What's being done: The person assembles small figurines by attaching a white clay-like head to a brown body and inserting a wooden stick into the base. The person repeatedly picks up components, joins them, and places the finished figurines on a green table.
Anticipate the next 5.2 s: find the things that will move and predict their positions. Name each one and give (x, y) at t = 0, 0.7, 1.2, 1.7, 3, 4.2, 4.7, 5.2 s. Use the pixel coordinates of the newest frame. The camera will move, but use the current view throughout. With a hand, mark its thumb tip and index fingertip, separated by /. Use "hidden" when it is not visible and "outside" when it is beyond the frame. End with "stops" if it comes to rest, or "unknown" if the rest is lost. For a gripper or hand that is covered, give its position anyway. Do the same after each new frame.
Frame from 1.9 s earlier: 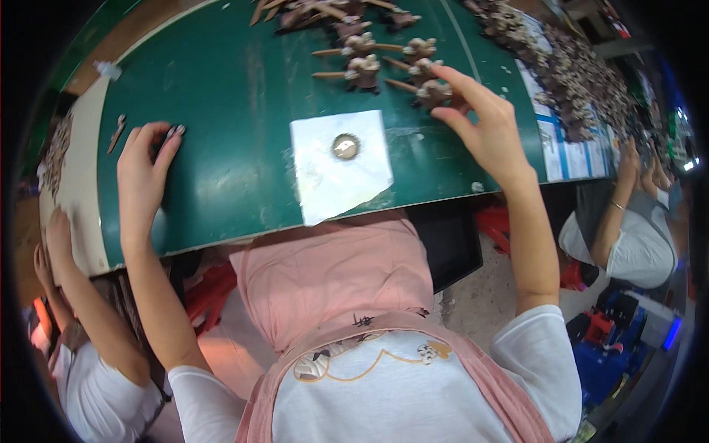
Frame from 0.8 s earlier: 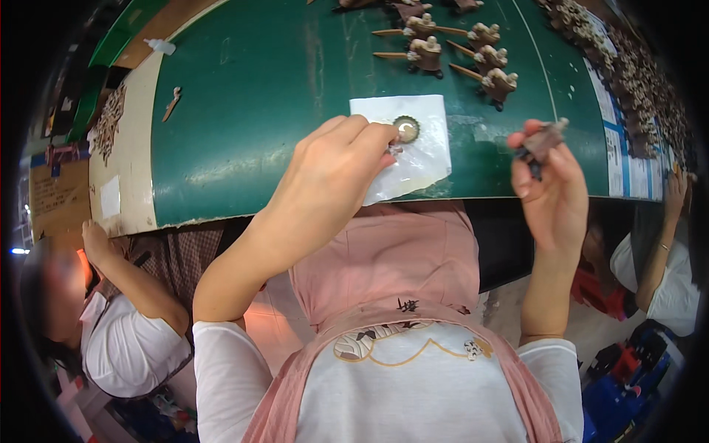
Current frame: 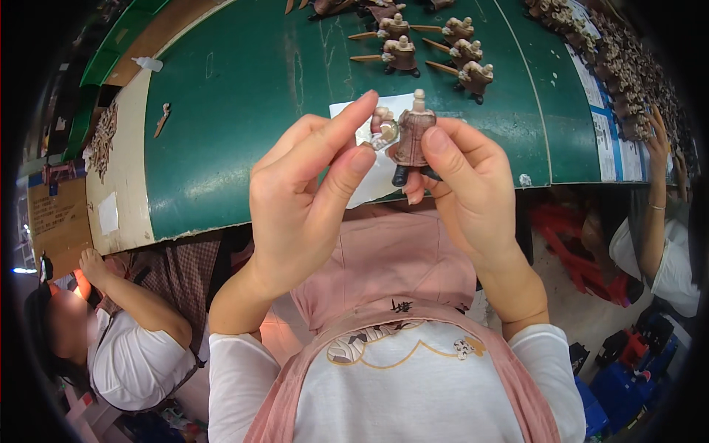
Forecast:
brown figurine body: (413, 137) (432, 184) (495, 117) (481, 105) stops
brown figurine body: hidden hidden hidden hidden (455, 153) (335, 201) (297, 25) (300, 30)
figurine arm with wooden sword: (382, 128) (407, 185) (456, 99) (450, 93) stops
figurine arm with wooden sword: (163, 119) (163, 119) (163, 119) (169, 116) (359, 128) hidden (273, 45) (279, 41)
left hand: (367, 155)/(372, 96) (439, 211)/(405, 118) (330, 131)/(265, 53) (166, 125)/(164, 118) (341, 154)/(357, 100) (354, 209)/(321, 161) (234, 163)/(161, 117) (260, 153)/(225, 113)
right hand: (431, 130)/(402, 129) (425, 200)/(436, 157) (480, 133)/(489, 108) (499, 132)/(512, 102) (456, 164)/(441, 139) (346, 208)/(329, 183) (305, 46)/(312, 29) (348, 12)/outside

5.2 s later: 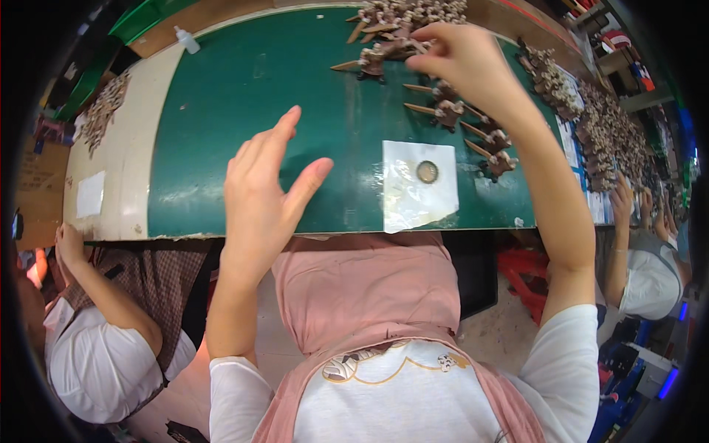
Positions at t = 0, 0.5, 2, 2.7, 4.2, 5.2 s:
brown figurine body: (498, 165) (499, 164) (507, 215) (498, 158) stops
figurine arm with wooden sword: hidden hidden (237, 75) (237, 75) (255, 118) (380, 152)
left hand: (325, 166)/(298, 117) (425, 176)/(429, 152) (472, 216)/(481, 207) (334, 68)/(333, 53) (244, 129)/(241, 127) (403, 192)/(428, 166)
right hand: (418, 65)/(419, 40) (516, 165)/(513, 147) (508, 231)/(497, 199) (509, 160)/(502, 118) (569, 141)/(567, 135) (518, 210)/(525, 183)

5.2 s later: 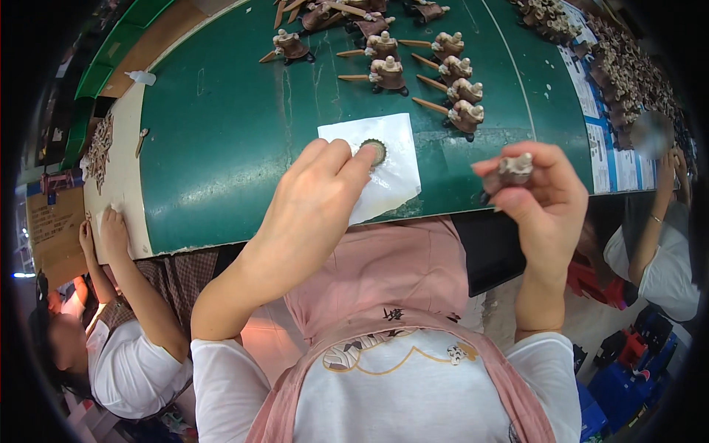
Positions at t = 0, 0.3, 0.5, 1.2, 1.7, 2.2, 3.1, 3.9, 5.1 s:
brown figurine body: (510, 177) (408, 173) (379, 174) (327, 225) (287, 106) (295, 70) stops
brown figurine body: hidden hidden hidden hidden hidden hidden hidden (525, 152) (342, 233)
figurine arm with wooden sword: (297, 148) (357, 166) (355, 174) (288, 138) (255, 122) (275, 79) stops
figurine arm with wooden sword: (142, 141) (142, 141) (142, 141) (142, 141) (142, 141) (148, 133) (249, 171) hidden hidden
left hand: (347, 181)/(371, 146) (351, 189)/(347, 129) (348, 195)/(345, 130) (360, 237)/(302, 156) (215, 170)/(142, 133) (155, 144)/(152, 140) (248, 175)/(237, 148) (355, 178)/(371, 149) (365, 243)/(306, 169)
right hand: (495, 189)/(503, 150) (416, 166)/(407, 167) (389, 159)/(377, 171) (346, 226)/(341, 207) (306, 121)/(306, 93) (328, 83)/(322, 50) (539, 24)/(555, 27) (515, 163)/(515, 129) (352, 231)/(341, 211)

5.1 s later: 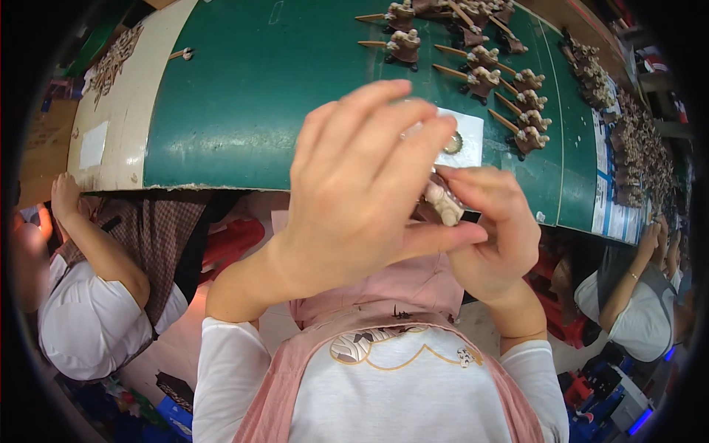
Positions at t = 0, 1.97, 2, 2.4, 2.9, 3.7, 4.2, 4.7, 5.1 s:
brown figurine body: (442, 202) (406, 64) (402, 63) (425, 85) (461, 151) (412, 62) stops
brown figurine body: hidden hidden hidden hidden hidden hidden hidden (577, 63) (571, 146)
figurine arm with wooden sword: hidden (379, 58) (379, 59) (402, 77) (435, 145) (379, 56) stops
figurine arm with wooden sword: (182, 54) (182, 54) (182, 54) (182, 54) (182, 54) (182, 54) (260, 106) (288, 119) (440, 152)
left hand: (457, 218)/(443, 129) (338, 66)/(344, 51) (352, 65)/(357, 52) (387, 87)/(381, 73) (388, 156)/(394, 132) (261, 81)/(256, 69) (254, 107)/(247, 103) (292, 126)/(288, 114) (423, 161)/(444, 138)
right hand: (437, 205)/(455, 179) (434, 58)/(418, 34) (424, 61)/(406, 38) (445, 100)/(413, 59) (478, 185)/(439, 123) (427, 69)/(399, 41) (571, 83)/(574, 74) (574, 63)/(591, 73) (561, 148)/(567, 133)

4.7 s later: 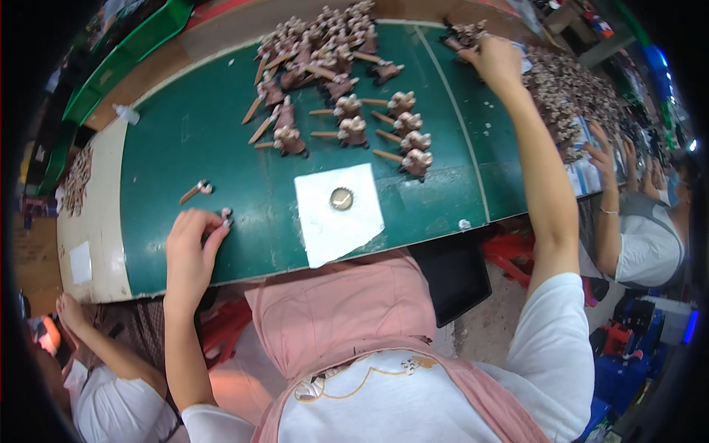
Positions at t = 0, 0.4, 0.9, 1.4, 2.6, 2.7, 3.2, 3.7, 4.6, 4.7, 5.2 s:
brown figurine body: (465, 51) (475, 141) (432, 211) (338, 220) (423, 188) stops
brown figurine body: hidden (480, 96) (480, 96) (480, 96) (480, 96) (480, 96) (484, 92) (499, 155) (347, 223) (343, 224) (364, 249)
figurine arm with wooden sword: (225, 217) (335, 211) (343, 198) (322, 229) (395, 181) stops
figurine arm with wooden sword: (196, 192) (196, 192) (196, 192) (196, 192) (196, 192) (199, 189) (226, 207) (333, 214) (327, 222) (326, 230) (361, 216)
left hand: (224, 227)/(217, 220) (325, 225)/(334, 200) (330, 219)/(329, 179) (326, 237)/(327, 194) (190, 190)/(178, 172) (194, 195)/(188, 179) (217, 216)/(215, 207) (328, 226)/(332, 202) (326, 247)/(315, 195) (326, 251)/(318, 201) (383, 272)/(355, 206)
right hand: (462, 52)/(485, 53) (470, 146)/(472, 128) (426, 221)/(422, 188) (353, 215)/(346, 215) (428, 199)/(439, 179) (428, 201)/(439, 178) (488, 93)/(500, 94) (489, 159)/(496, 145) (352, 218)/(340, 220) (345, 221)/(339, 225) (365, 263)/(376, 236)

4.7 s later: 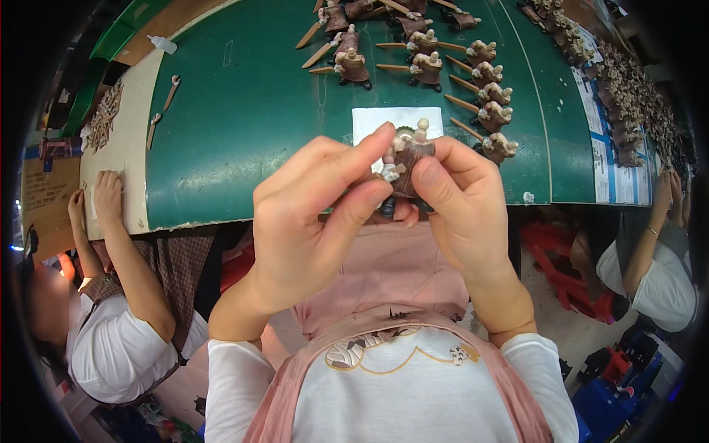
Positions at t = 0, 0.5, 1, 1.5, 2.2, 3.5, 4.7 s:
brown figurine body: (410, 164) (434, 198) (472, 225) (496, 172) hidden hidden hidden
figurine arm with wooden sword: (390, 166) (428, 161) (450, 158) (465, 157) hidden hidden hidden
left hand: (384, 193)/(384, 130) (444, 231)/(428, 144) (466, 235)/(441, 161) (316, 124)/(285, 72) (384, 81)/(404, 20) outside (234, 113)/(226, 86)
right hand: (413, 160)/(402, 165) (424, 217)/(444, 186) (464, 230)/(477, 208) (485, 187)/(505, 166) (442, 109)/(465, 27) outside (516, 7)/(525, 4)

